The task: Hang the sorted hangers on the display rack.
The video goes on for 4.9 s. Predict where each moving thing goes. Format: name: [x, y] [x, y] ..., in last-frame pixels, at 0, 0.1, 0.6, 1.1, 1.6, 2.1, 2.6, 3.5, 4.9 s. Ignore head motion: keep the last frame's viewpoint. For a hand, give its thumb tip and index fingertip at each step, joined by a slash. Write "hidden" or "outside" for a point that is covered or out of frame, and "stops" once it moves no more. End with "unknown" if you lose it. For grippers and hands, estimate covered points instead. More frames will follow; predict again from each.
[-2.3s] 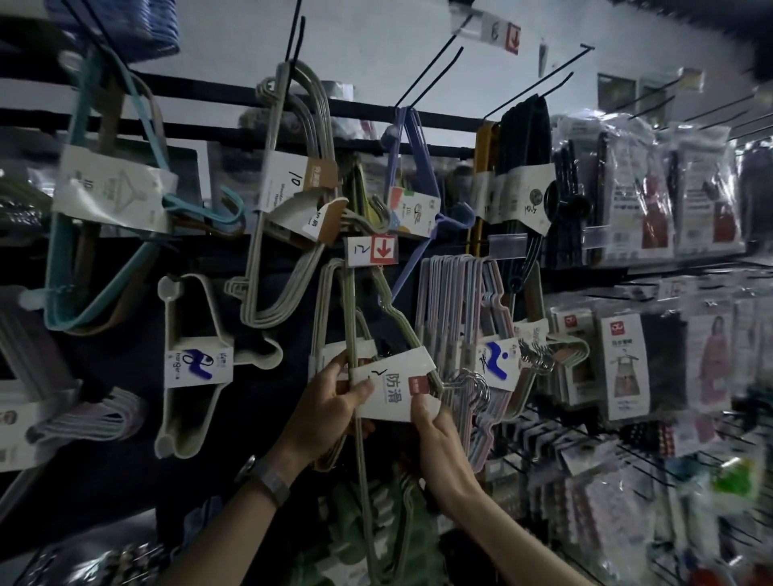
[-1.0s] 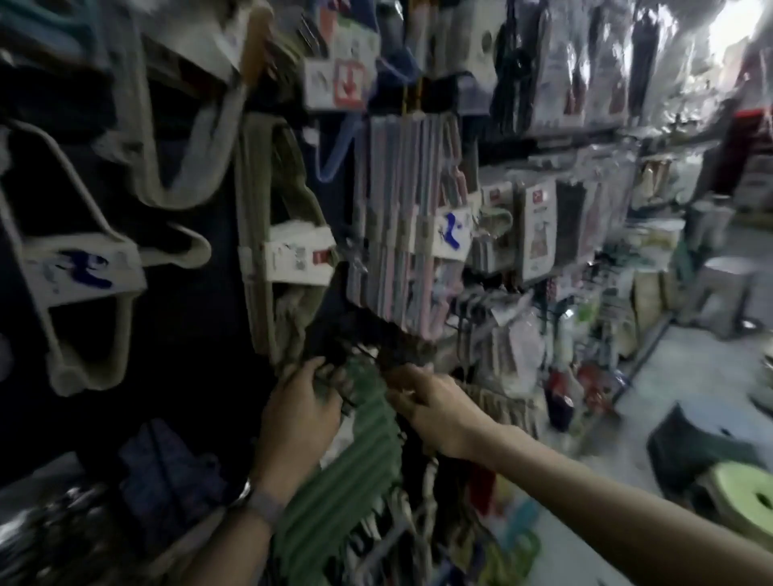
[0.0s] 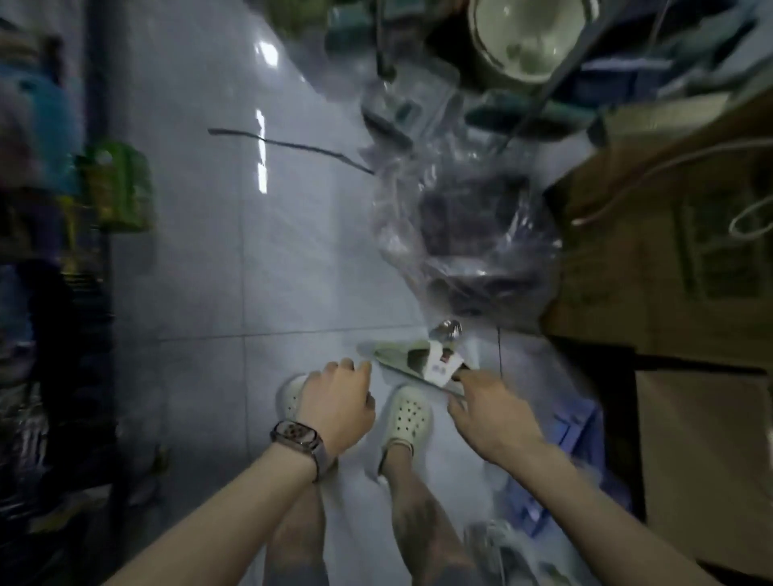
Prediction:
green hanger bundle with white label: [432, 364] [432, 364] [439, 366] [441, 368] [444, 381] [355, 323] hidden hidden hidden
left hand: [369, 388]/[368, 366] [387, 378]/[387, 356] [399, 379]/[413, 339] [399, 375]/[411, 345] [381, 387]/[400, 352] [148, 418]/[164, 273] unknown
right hand: [449, 394]/[455, 381] [459, 389]/[464, 376] [449, 396]/[470, 354] [446, 396]/[463, 355] [451, 415]/[469, 362] [373, 445]/[422, 247] unknown

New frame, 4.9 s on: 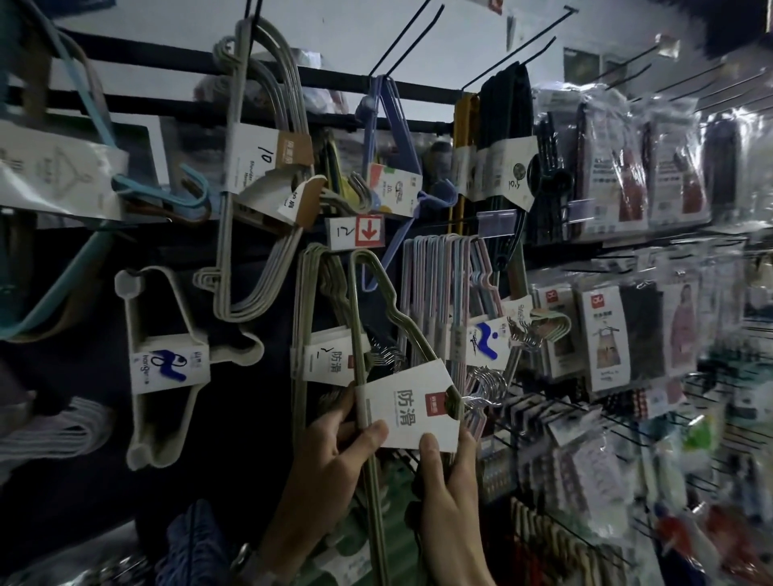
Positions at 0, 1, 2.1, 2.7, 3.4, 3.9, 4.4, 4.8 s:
green hanger bundle with white label: [408, 408] [384, 378] [340, 366] stops
left hand: [382, 426]/[386, 399] [360, 387]/[365, 368] [413, 551]/[399, 506] unknown
right hand: [427, 429]/[435, 408] [401, 399]/[411, 382] outside unknown

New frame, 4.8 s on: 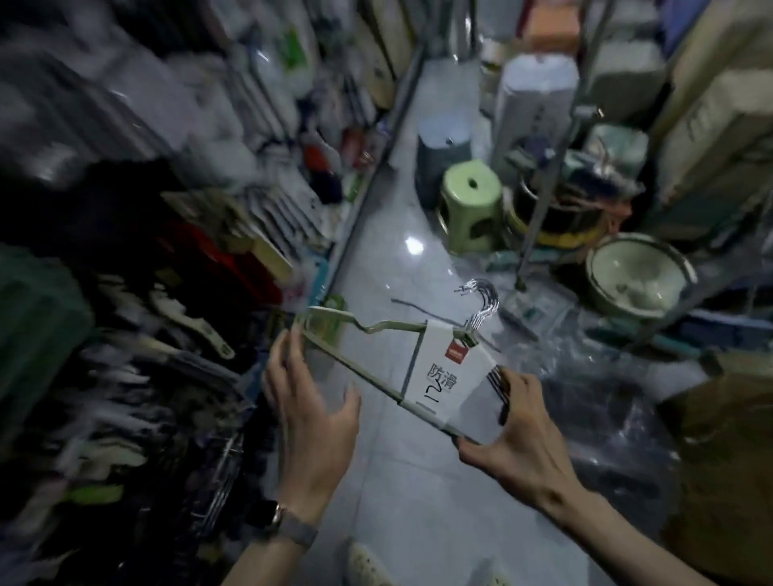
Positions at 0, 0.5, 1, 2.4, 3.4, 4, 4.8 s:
green hanger bundle with white label: [442, 377] outside outside outside outside outside hidden
left hand: [352, 386]/[301, 327] outside outside unknown
right hand: [457, 449]/[487, 374] outside/[42, 193] outside outside outside [245, 391]/[267, 356] outside

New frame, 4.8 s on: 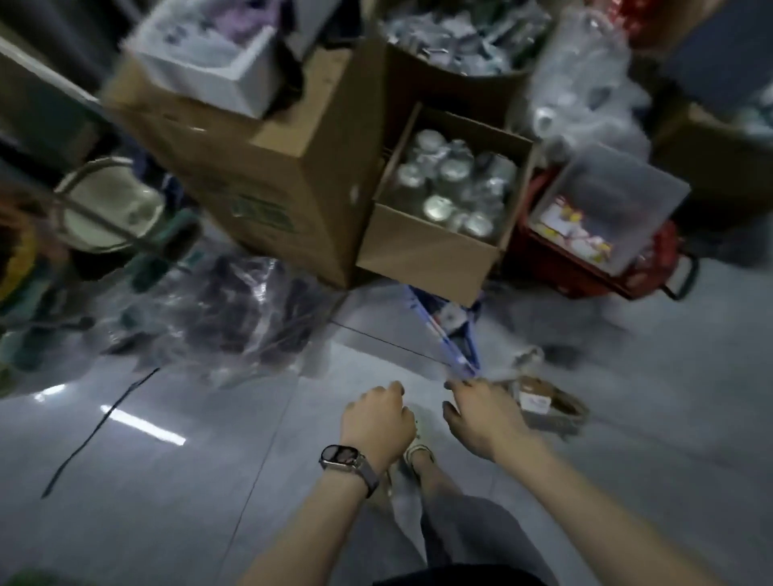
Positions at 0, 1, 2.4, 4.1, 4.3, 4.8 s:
white hanger bundle with brown label: [542, 405] [542, 388] [566, 381] hidden hidden hidden
left hand: [406, 406]/[402, 393] [500, 404]/[500, 372] [515, 403]/[519, 366] outside unknown
right hand: [443, 399]/[447, 386] [561, 421]/[566, 388] [581, 410]/[584, 370] outside/[111, 403] unknown

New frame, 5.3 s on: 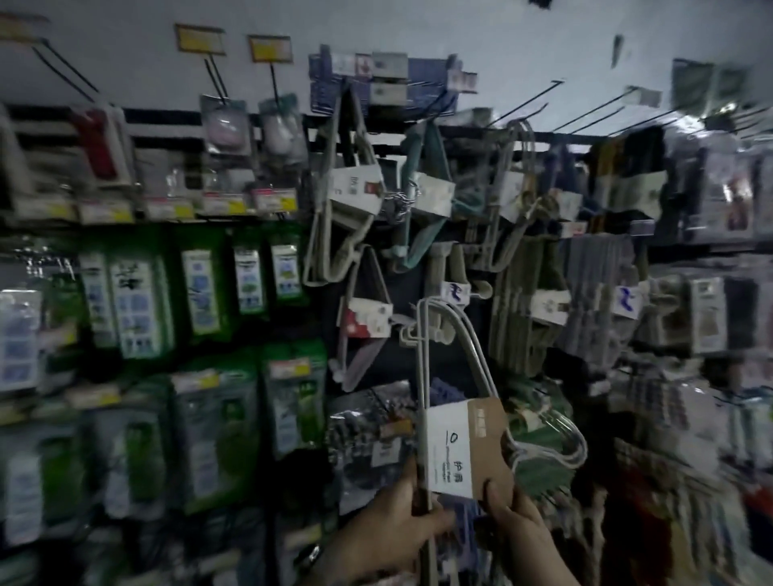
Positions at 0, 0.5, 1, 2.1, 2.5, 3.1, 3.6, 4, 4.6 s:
white hanger bundle with brown label: [466, 449] [441, 379] [546, 274] [529, 182] [517, 196] [517, 203] [517, 203] hidden hidden
left hand: [458, 503]/[442, 434] [436, 417]/[427, 387] [546, 292]/[538, 284] [524, 197]/[523, 180] [513, 209]/[500, 191] [521, 251]/[509, 220] [602, 421]/[606, 405] outside unknown
right hand: [477, 495]/[467, 487] [464, 388]/[460, 393] [570, 289]/[557, 285] unknown

